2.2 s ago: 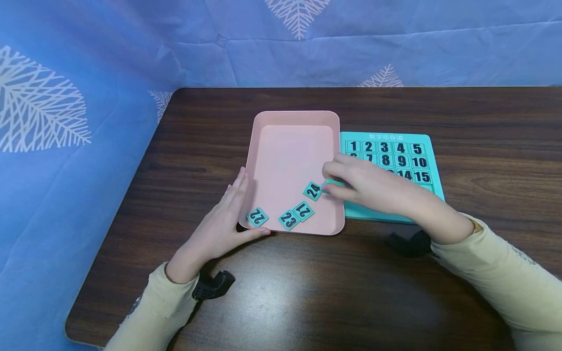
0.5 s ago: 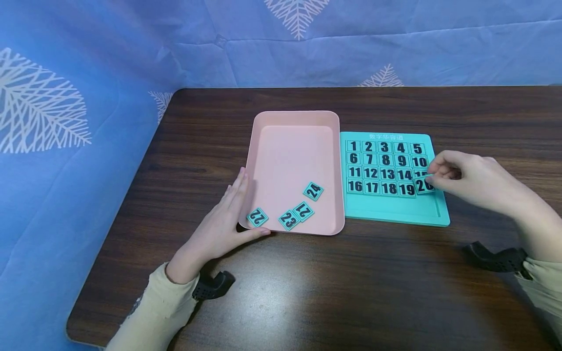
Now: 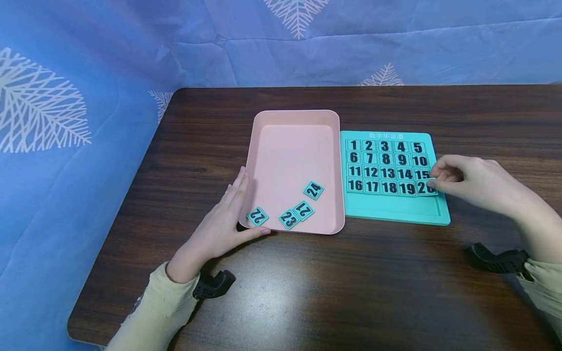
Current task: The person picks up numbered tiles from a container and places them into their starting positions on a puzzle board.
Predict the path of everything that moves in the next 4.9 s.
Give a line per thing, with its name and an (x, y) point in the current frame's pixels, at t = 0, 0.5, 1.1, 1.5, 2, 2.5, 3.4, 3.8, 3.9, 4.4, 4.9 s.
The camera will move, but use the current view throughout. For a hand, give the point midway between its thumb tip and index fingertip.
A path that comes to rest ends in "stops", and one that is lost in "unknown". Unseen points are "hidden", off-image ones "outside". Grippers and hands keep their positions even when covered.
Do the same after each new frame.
right hand: (435, 181) (436, 183) (434, 185) (434, 185) (430, 177) (389, 164) (327, 180) (315, 193) (313, 198) (310, 213) (312, 207)

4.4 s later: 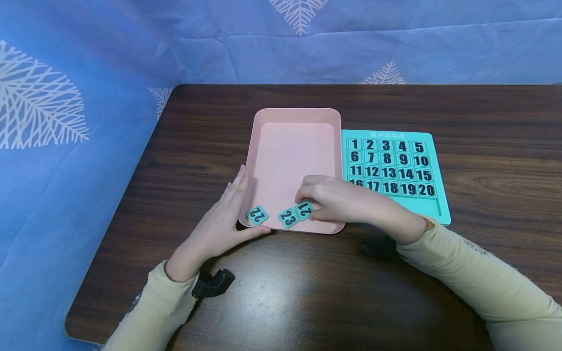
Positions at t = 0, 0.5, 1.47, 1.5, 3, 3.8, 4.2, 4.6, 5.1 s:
teal number 21 tile: (304, 210) (306, 205) (310, 205) (310, 205) (338, 187) (355, 198) stops
right hand: (310, 212) (312, 207) (314, 210) (314, 210) (340, 194) (359, 202) stops

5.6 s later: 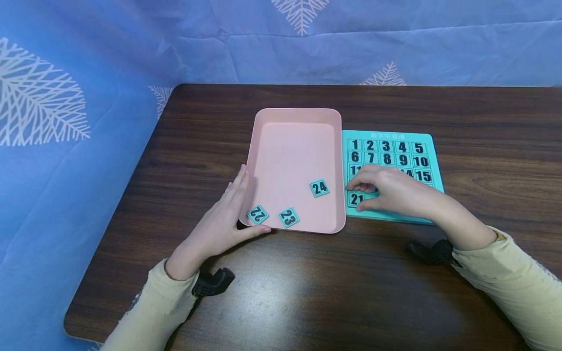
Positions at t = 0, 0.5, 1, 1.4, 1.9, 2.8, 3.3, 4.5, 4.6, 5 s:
teal number 22 tile: (258, 214) (258, 214) (258, 214) (258, 214) (258, 215) (262, 219) (263, 219) (300, 206) (310, 203) (353, 191)
right hand: (358, 200) (335, 182) (286, 198) (274, 206) (270, 214) (276, 218) (274, 219) (310, 209) (320, 206) (363, 196)

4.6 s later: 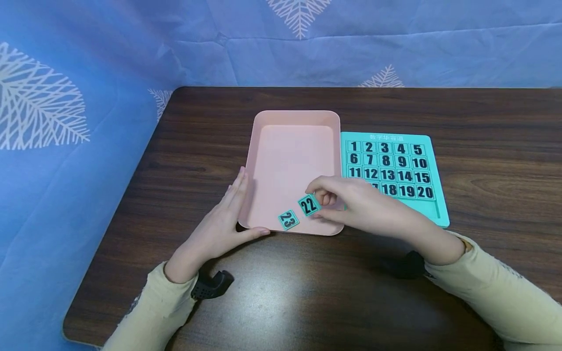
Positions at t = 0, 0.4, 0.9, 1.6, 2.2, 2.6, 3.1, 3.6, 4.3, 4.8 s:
teal number 22 tile: (309, 205) (352, 193) (373, 199) stops
right hand: (319, 208) (362, 197) (382, 204) (384, 209) (385, 207) (384, 203) (384, 206) (381, 199) (337, 194) (301, 214)

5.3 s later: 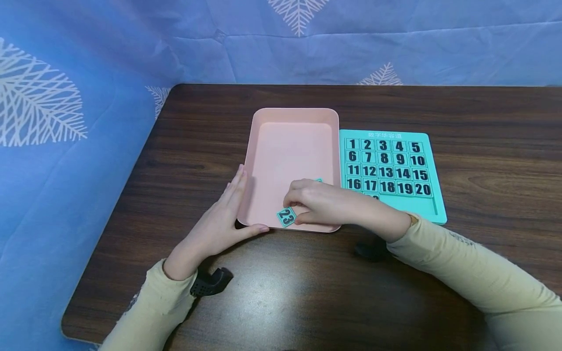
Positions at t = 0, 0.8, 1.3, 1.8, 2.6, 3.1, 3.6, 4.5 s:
teal number 23 tile: (287, 216) (292, 214) (311, 196) (352, 177) (389, 194) (392, 198) (390, 201) (389, 203)
right hand: (296, 218) (299, 210) (318, 192) (359, 171) (394, 185) (399, 190) (396, 194) (394, 196)

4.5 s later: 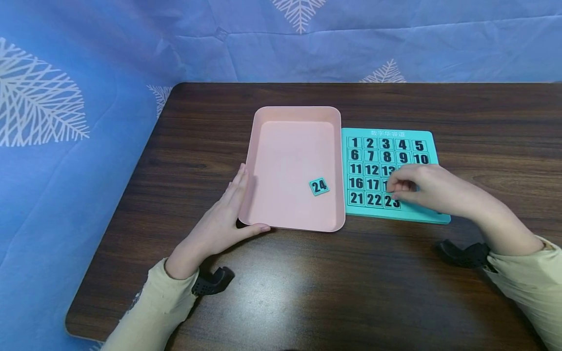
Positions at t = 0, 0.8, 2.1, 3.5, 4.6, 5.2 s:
teal number 24 tile: (319, 186) (319, 186) (319, 186) (329, 183) (404, 189) (413, 198)
right hand: (397, 196) (387, 183) (322, 186) (332, 188) (408, 193) (417, 203)

